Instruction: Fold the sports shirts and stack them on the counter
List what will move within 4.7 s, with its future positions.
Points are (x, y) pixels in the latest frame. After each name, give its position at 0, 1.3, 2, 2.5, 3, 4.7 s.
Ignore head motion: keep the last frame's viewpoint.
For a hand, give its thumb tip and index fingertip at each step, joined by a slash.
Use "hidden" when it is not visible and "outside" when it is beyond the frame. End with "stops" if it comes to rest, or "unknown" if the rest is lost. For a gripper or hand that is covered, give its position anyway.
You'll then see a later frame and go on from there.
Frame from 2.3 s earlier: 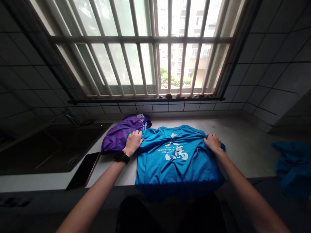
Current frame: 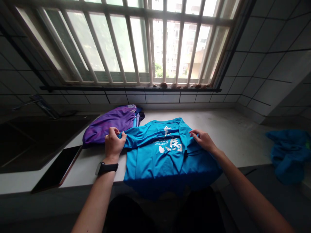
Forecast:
left hand: (123, 133)/(119, 131) (124, 136)/(121, 136) (124, 137)/(122, 135) (127, 131)/(126, 131) (151, 168)/(156, 161) (151, 108)/(151, 107)
right hand: (189, 136)/(187, 136) (184, 146)/(181, 136) (193, 142)/(192, 142) (184, 140)/(184, 131) (183, 140)/(182, 133) (179, 106)/(182, 100)

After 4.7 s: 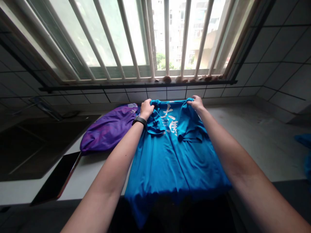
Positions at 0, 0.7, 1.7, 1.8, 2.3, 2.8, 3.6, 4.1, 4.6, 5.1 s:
blue sports shirt with white print: (174, 152) (172, 154) (176, 172) (177, 173) (177, 165) (177, 167) (181, 160) (187, 162) (182, 154) (183, 152)
left hand: (153, 107)/(154, 106) (158, 108)/(156, 102) (133, 195)/(132, 206) (131, 201)/(133, 211) (137, 197)/(146, 174) (127, 188)/(141, 182) (178, 219)/(177, 208) (165, 147)/(161, 148) unknown
right hand: (186, 103)/(190, 95) (179, 111)/(182, 110) (217, 201)/(215, 205) (217, 204)/(214, 212) (211, 195)/(212, 187) (209, 187)/(220, 181) (211, 126)/(209, 122) (210, 136)/(221, 132) (201, 125)/(201, 123) (186, 138)/(183, 131)

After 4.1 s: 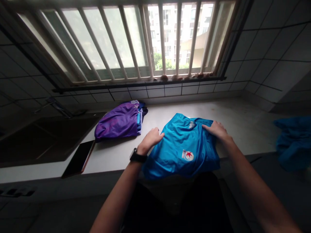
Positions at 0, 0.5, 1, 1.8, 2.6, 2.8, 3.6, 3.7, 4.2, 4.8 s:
blue sports shirt with white print: (183, 146) (179, 142) (179, 139) (177, 140) (178, 127) (178, 125) (176, 126) (177, 126) (174, 131) (174, 131)
right hand: (202, 125)/(212, 122) (194, 116)/(194, 115) (182, 128)/(179, 123) (207, 156)/(198, 155) (186, 113)/(185, 109) (172, 129)/(171, 122) (179, 125)/(180, 119) (179, 125)/(179, 119) (190, 125)/(198, 120) (187, 122)/(185, 118)

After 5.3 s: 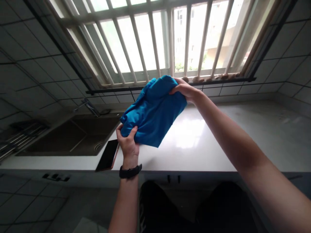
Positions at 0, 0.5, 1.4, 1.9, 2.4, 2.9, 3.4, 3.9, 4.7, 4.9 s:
blue sports shirt with white print: (153, 111) (143, 121) stops
blue sports shirt with green trim: outside outside outside outside outside (257, 154) (258, 154) (270, 155) (262, 154) (262, 154)
smartphone: (108, 155) (108, 155) (108, 155) (108, 155) (108, 155) (108, 155) (110, 151) (156, 157) (198, 168) (198, 169)
left hand: (137, 126)/(124, 124) (136, 129)/(128, 128) (151, 134)/(146, 128) (167, 139)/(165, 136) (168, 139)/(166, 137) (127, 148)/(116, 146) (119, 149)/(102, 149) (161, 159)/(152, 152) (205, 191)/(188, 155) (205, 191)/(186, 155)
right hand: (167, 91)/(162, 82) (148, 123)/(149, 118) (186, 152)/(180, 142) outside outside (234, 141)/(233, 138) (232, 144)/(231, 139) (224, 146)/(227, 138) (212, 159)/(193, 156) (210, 160)/(191, 157)

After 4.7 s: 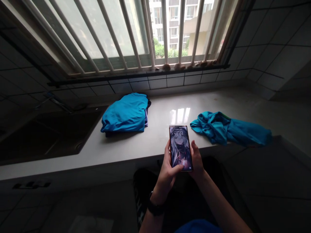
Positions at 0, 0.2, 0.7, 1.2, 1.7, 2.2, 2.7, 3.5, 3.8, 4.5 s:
smartphone: (180, 148) (180, 149) (177, 149) (177, 148) (177, 150) (177, 151) (180, 153) (182, 158) stops
left hand: (185, 165)/(172, 139) (185, 165)/(170, 140) (180, 163)/(168, 140) (178, 157)/(167, 140) (177, 158)/(167, 142) (181, 160)/(167, 143) (174, 162)/(171, 146) (177, 169)/(175, 151) stops
right hand: (191, 139)/(176, 140) (190, 140)/(175, 141) (186, 139)/(173, 140) (186, 140)/(173, 139) (186, 141)/(173, 141) (187, 143)/(174, 142) (190, 145)/(178, 142) (188, 154)/(182, 140) (190, 159)/(182, 139) (190, 147)/(184, 140)

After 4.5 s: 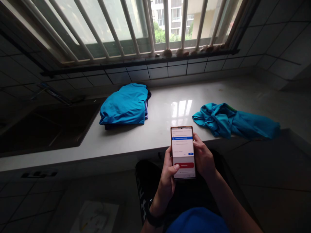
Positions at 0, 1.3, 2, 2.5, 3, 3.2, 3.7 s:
smartphone: (183, 152) (182, 151) (180, 152) (177, 148) stops
left hand: (179, 164)/(175, 145) (184, 161)/(175, 144) (182, 160)/(173, 145) (180, 157)/(169, 142) stops
right hand: (192, 141)/(186, 134) (191, 147)/(181, 138) (199, 143)/(194, 140) unknown

